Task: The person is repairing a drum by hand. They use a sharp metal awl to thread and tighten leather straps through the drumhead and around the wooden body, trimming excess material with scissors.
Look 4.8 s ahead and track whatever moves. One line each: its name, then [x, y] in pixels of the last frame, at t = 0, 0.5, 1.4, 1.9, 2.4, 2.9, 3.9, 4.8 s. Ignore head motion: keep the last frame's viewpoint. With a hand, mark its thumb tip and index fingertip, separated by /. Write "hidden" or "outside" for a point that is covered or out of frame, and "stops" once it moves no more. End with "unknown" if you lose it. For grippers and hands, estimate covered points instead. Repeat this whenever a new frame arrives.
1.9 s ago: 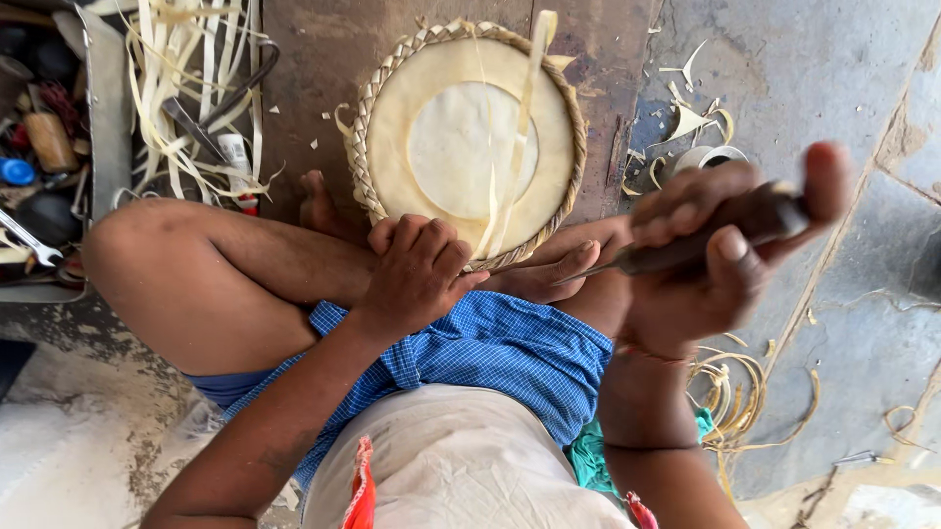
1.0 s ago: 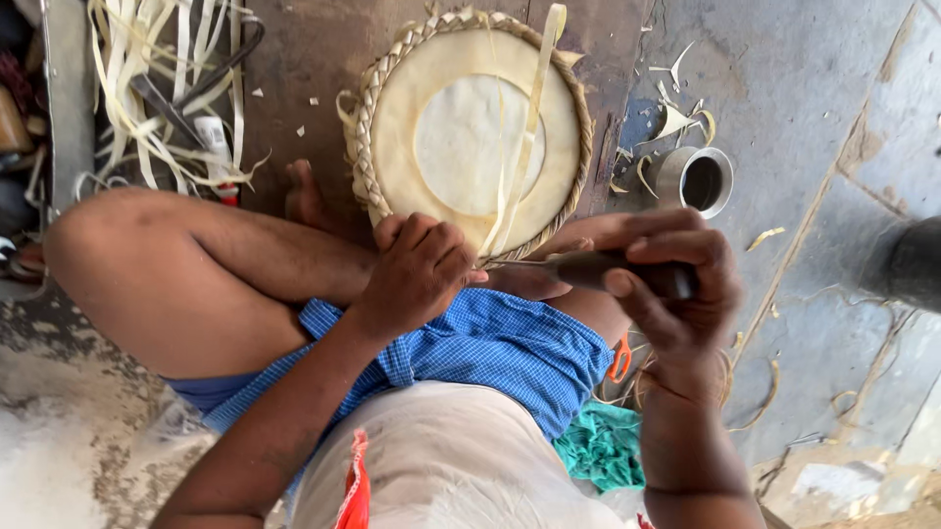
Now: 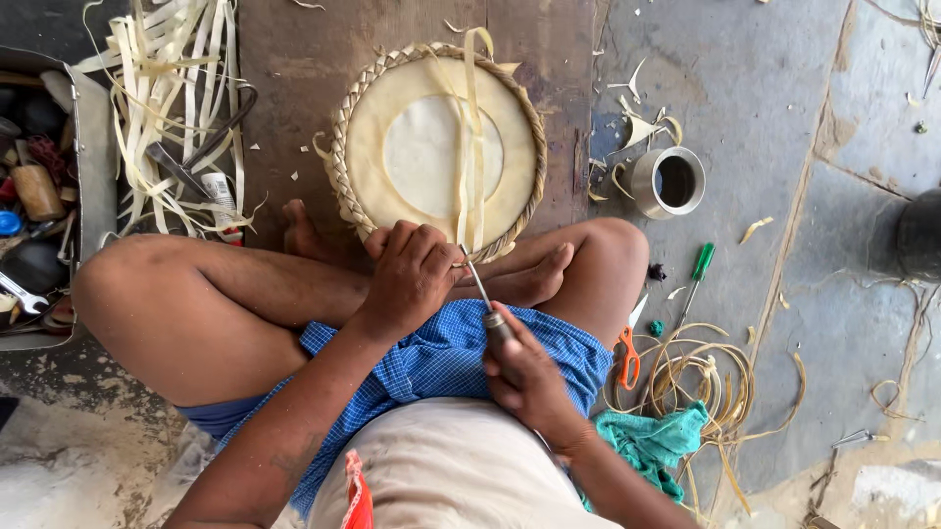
small drum with braided hide head: [438, 154] [440, 170] [445, 170] [445, 170] [451, 204] [433, 162] stops
metal awl with wooden handle: [496, 326] [497, 360] [497, 360] [497, 360] [497, 360] [477, 320] [471, 324] [478, 339]
pale rawhide lacing strip: [462, 184] [469, 153] [495, 272] [486, 294] [466, 251] [442, 196] [454, 208] [449, 224]
left hand: [470, 274]/[461, 259] [474, 227]/[464, 219] [514, 326]/[503, 315] [500, 328]/[489, 329] [467, 300]/[454, 294] [436, 242]/[419, 242] [450, 243]/[437, 240] [424, 265]/[428, 242]
right hand: [506, 344]/[491, 305] [529, 297]/[507, 288] [513, 336]/[508, 326] [500, 331]/[496, 334] [510, 361]/[500, 360] [458, 334]/[459, 293] [459, 329]/[447, 293] [458, 286]/[467, 283]

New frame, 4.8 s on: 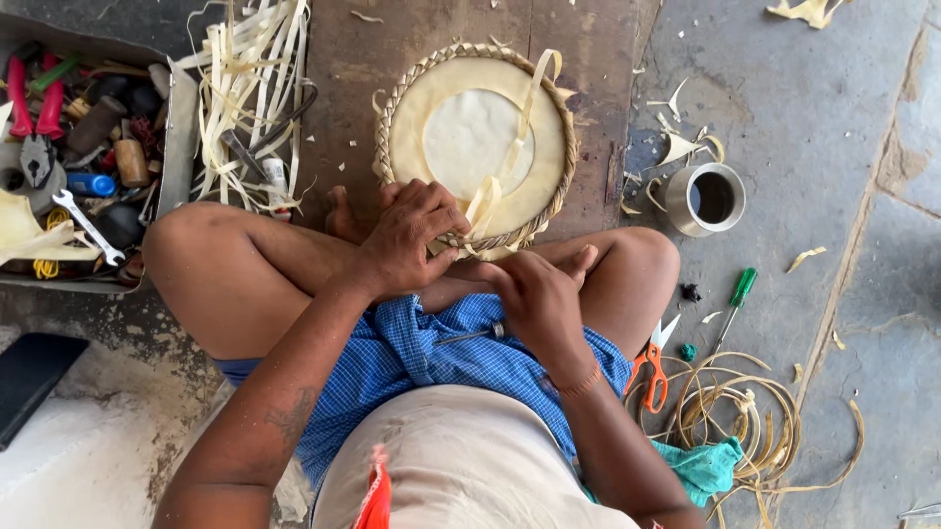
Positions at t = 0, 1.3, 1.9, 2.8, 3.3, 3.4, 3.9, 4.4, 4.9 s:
small drum with braided hide head: [476, 150] [476, 140] [462, 133] [456, 118] [475, 121] [470, 118] [469, 111] [476, 112] [476, 105]
metal awl with wooden handle: [500, 331] [512, 329] [581, 216] [548, 282] [570, 201] [568, 209] [546, 297] [580, 213] [521, 305]
pale rawhide lacing strip: [482, 213] [436, 256] stops
left hand: [456, 254]/[462, 232] [469, 257]/[465, 238] [476, 249]/[469, 239] [478, 248]/[478, 236] [492, 248]/[491, 240] [489, 246]/[488, 239] [496, 245]/[489, 227] [495, 243]/[495, 227] [500, 258]/[493, 231]
right hand: [486, 277]/[496, 276] [538, 337]/[528, 307] [645, 211]/[668, 177] [556, 335]/[536, 278] [590, 224]/[553, 211] [582, 232]/[549, 214] [542, 329]/[539, 279] [597, 240]/[564, 215] [518, 316]/[523, 276]

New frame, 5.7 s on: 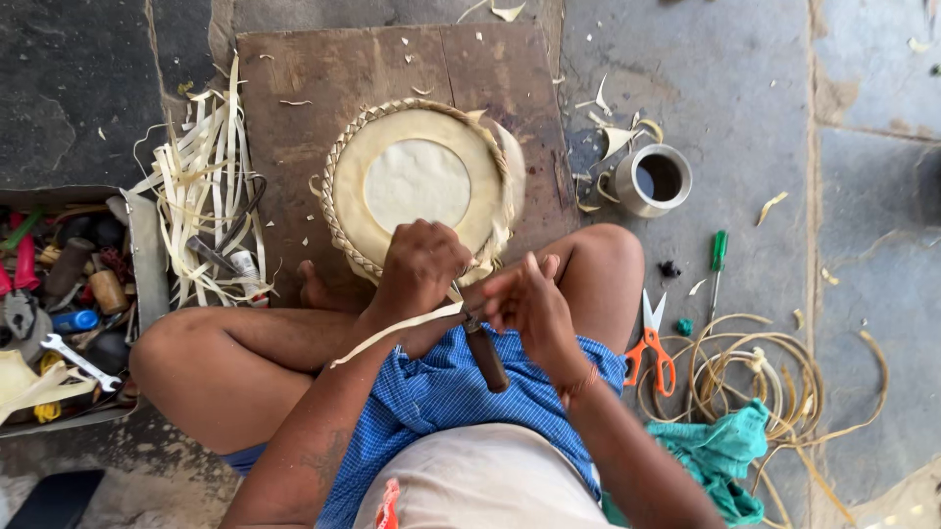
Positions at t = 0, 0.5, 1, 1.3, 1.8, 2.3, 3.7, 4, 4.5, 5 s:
small drum with braided hide head: [419, 191] [417, 186] [446, 195] [446, 195] [446, 195] [411, 198] [445, 187] [461, 194] [453, 188] [427, 187]
metal awl with wooden handle: [479, 345] [479, 345] [479, 345] [479, 345] [479, 345] [471, 326] hidden [547, 313] stops
pale rawhide lacing strip: [510, 184] [512, 287] [492, 255] [502, 242] [460, 256] [430, 185] [465, 215] [470, 222] [525, 326] [477, 335]
left hand: [468, 265]/[464, 260] [456, 252]/[446, 240] [495, 304]/[488, 292] [500, 314]/[494, 296] [481, 315]/[472, 311] [425, 249]/[410, 256] [443, 270]/[437, 261] [449, 269]/[444, 258] [437, 267]/[436, 256] [431, 282]/[425, 264]
right hand: [513, 266]/[483, 286] [570, 356]/[558, 356] [504, 328]/[502, 277] [500, 319]/[512, 259] [492, 318]/[507, 259] [457, 343]/[466, 299] [491, 341]/[483, 307] [457, 281]/[462, 272] [624, 359]/[604, 373] [446, 295]/[451, 299]

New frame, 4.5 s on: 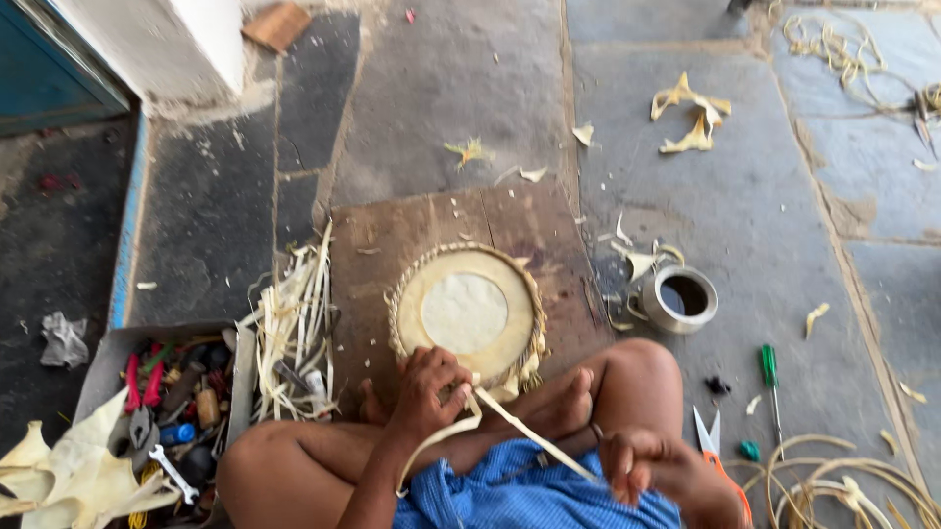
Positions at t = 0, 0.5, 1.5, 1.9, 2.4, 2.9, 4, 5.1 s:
small drum with braided hide head: [466, 319] [447, 320] [439, 310] [446, 314] [463, 318] [447, 331] [438, 317] [455, 328]
metal awl with wooden handle: [594, 433] [594, 433] [594, 433] [594, 433] [594, 433] [540, 467] [517, 357] [489, 396]
pale rawhide lacing strip: [437, 436] [437, 436] [437, 436] [437, 436] [439, 496] [510, 392] [510, 392] [516, 399]
pale rawhide lacing strip: [532, 433] [503, 453] [516, 448] [505, 425] [485, 414] [479, 341] [481, 270] [481, 270]
left hand: [469, 389]/[468, 379] [465, 404]/[458, 387] [456, 400]/[458, 385] [455, 398]/[456, 387] [461, 398]/[462, 382] [460, 340]/[437, 332] [456, 276]/[448, 283] [471, 334]/[476, 331]
right hand: [640, 473]/[626, 490] [477, 415]/[483, 420] [496, 410]/[490, 425] [504, 404]/[506, 400] [487, 415]/[471, 401] [558, 472]/[541, 442] [527, 360]/[514, 335] [510, 343]/[488, 363]

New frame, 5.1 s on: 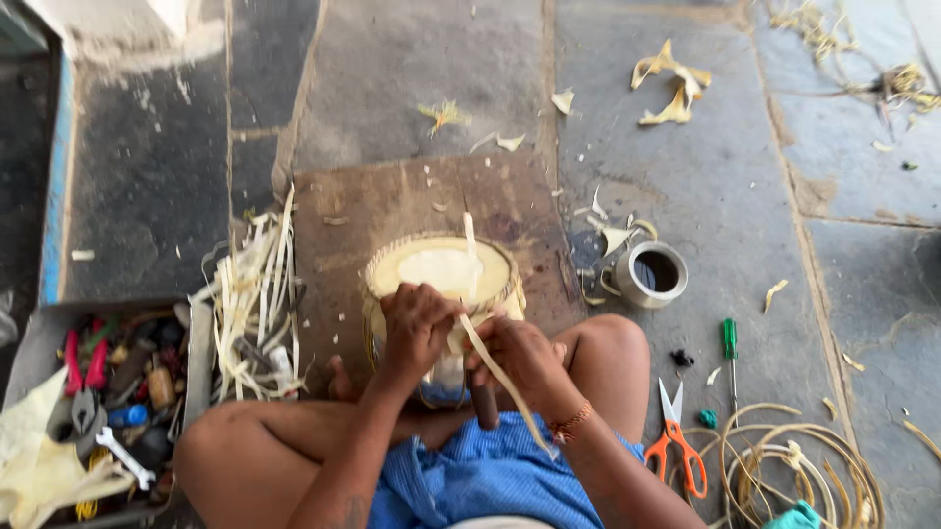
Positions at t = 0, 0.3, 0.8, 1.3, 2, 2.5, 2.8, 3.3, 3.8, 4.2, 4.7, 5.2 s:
metal awl with wooden handle: [482, 391] [482, 391] [482, 391] [482, 391] [482, 391] [470, 359] [492, 378] [508, 417] [524, 416] [524, 416] [524, 416] [529, 427]
pale rawhide lacing strip: [503, 379] [503, 368] [449, 261] [444, 273] [432, 280] [407, 252] [418, 251] [452, 248] [479, 320] [500, 336] [541, 333] [583, 328]
left hand: [457, 313]/[462, 310] [455, 306]/[455, 298] [449, 295]/[450, 292] [469, 293]/[455, 294] [458, 286]/[447, 288] [463, 287]/[452, 294] [462, 290]/[454, 293] [457, 294]/[455, 284] [456, 297]/[456, 287] [468, 305]/[456, 284] [471, 302]/[467, 294] [474, 313]/[465, 286]
right hand: [498, 321]/[475, 343] [524, 391]/[510, 390] [478, 294]/[478, 278] [481, 306]/[457, 270] [483, 293]/[478, 272] [464, 368]/[483, 334] [480, 373]/[480, 343] [515, 419]/[504, 391] [490, 368]/[495, 368] [487, 330]/[501, 324] [518, 341]/[536, 346] [530, 432]/[533, 409]

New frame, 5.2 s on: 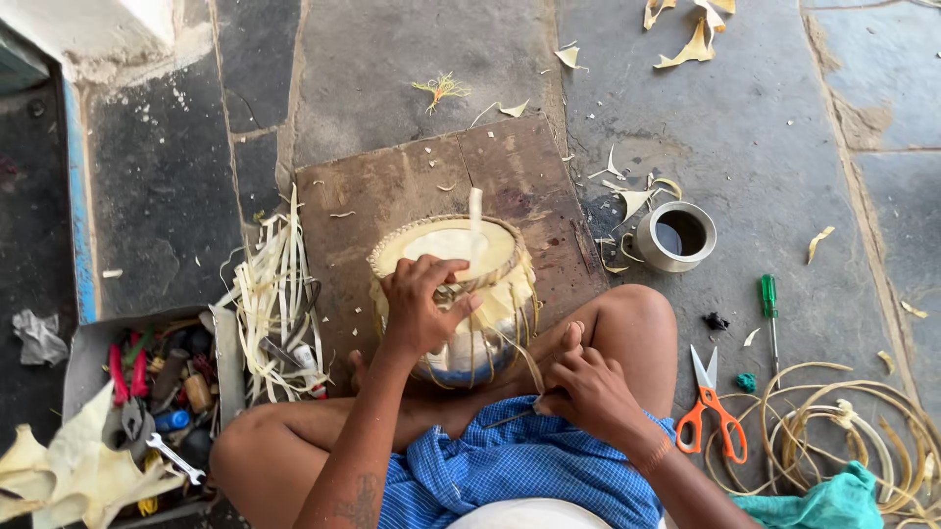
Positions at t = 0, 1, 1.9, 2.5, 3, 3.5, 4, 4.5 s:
metal awl with wooden handle: [541, 406] [540, 337] [521, 341] [518, 340] [498, 366] stops
pale rawhide lacing strip: [475, 228] [475, 228] [475, 228] [475, 228] [475, 228] [502, 371] [505, 382] [550, 341]
left hand: [474, 297]/[464, 270] [490, 295]/[455, 269] [494, 293]/[447, 285] [492, 291]/[453, 288] [464, 290]/[462, 286] [463, 309]/[464, 303] [479, 314]/[480, 306] [464, 292]/[456, 289]
right hand: [544, 409]/[546, 386] [535, 363]/[541, 317] [517, 367]/[518, 329] [508, 360]/[518, 320] [502, 402]/[494, 365] [507, 351]/[501, 359] [496, 334]/[481, 336] [633, 368]/[624, 348]

